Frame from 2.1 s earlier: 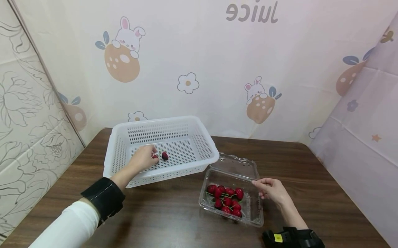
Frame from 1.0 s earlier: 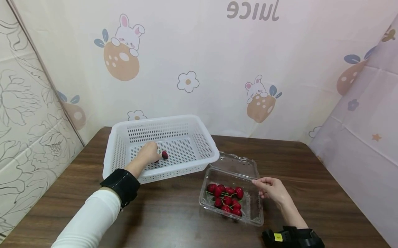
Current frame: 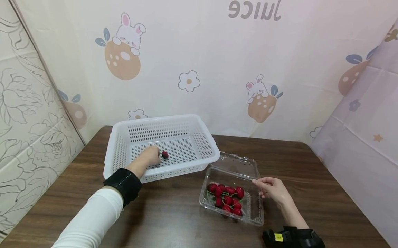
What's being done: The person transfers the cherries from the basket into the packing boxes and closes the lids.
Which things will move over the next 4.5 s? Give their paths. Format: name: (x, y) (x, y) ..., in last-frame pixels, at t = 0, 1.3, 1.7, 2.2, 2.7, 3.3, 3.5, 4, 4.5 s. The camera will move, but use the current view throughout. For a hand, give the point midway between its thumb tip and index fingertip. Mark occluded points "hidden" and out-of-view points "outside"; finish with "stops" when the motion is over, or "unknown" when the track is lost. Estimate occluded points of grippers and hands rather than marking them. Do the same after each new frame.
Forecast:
small bunch of red cherries: (163, 155) (164, 156) (166, 154) (172, 148) (178, 147) (186, 149) (191, 152) (203, 162) (218, 175)
left hand: (164, 161) (167, 158) (168, 156) (177, 151) (183, 150) (191, 153) (196, 156) (208, 165) (223, 179)

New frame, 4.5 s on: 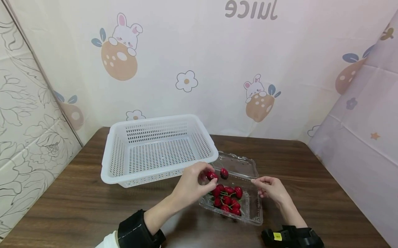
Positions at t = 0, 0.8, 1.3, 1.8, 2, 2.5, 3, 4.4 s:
small bunch of red cherries: (216, 175) (231, 188) (234, 195) (235, 198) (236, 200) (236, 204) (235, 204) hidden
left hand: (221, 179) (236, 192) (240, 197) (242, 202) (242, 204) (241, 204) (237, 202) (215, 196)

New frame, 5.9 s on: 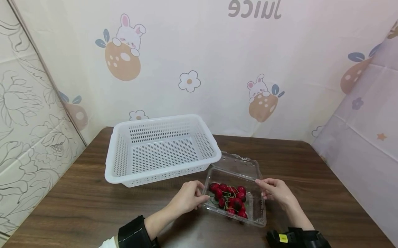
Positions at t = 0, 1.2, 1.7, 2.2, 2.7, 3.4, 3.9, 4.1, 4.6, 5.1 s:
clear plastic clamshell box: (235, 194) (237, 193) (239, 191) (243, 190) (246, 192) (246, 199) stops
left hand: (213, 195) (215, 195) (216, 196) (217, 196) (219, 196) (220, 197) (219, 197) (218, 195) (230, 186) (234, 194)
right hand: (264, 185) (268, 174) (272, 173) (278, 173) (285, 179) (288, 195) (286, 202) (286, 202) (287, 201) (285, 198)

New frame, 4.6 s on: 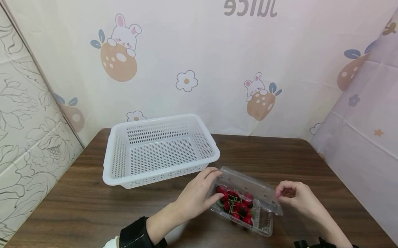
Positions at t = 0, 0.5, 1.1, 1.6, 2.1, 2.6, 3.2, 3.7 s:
clear plastic clamshell box: (244, 200) (245, 198) (246, 194) (245, 194) (245, 192) (244, 191) (244, 191) hidden
left hand: (229, 185) (233, 193) (233, 196) (233, 199) stops
right hand: (285, 199) (284, 196) (287, 193) (286, 204) (283, 211) (281, 214) (280, 215) unknown

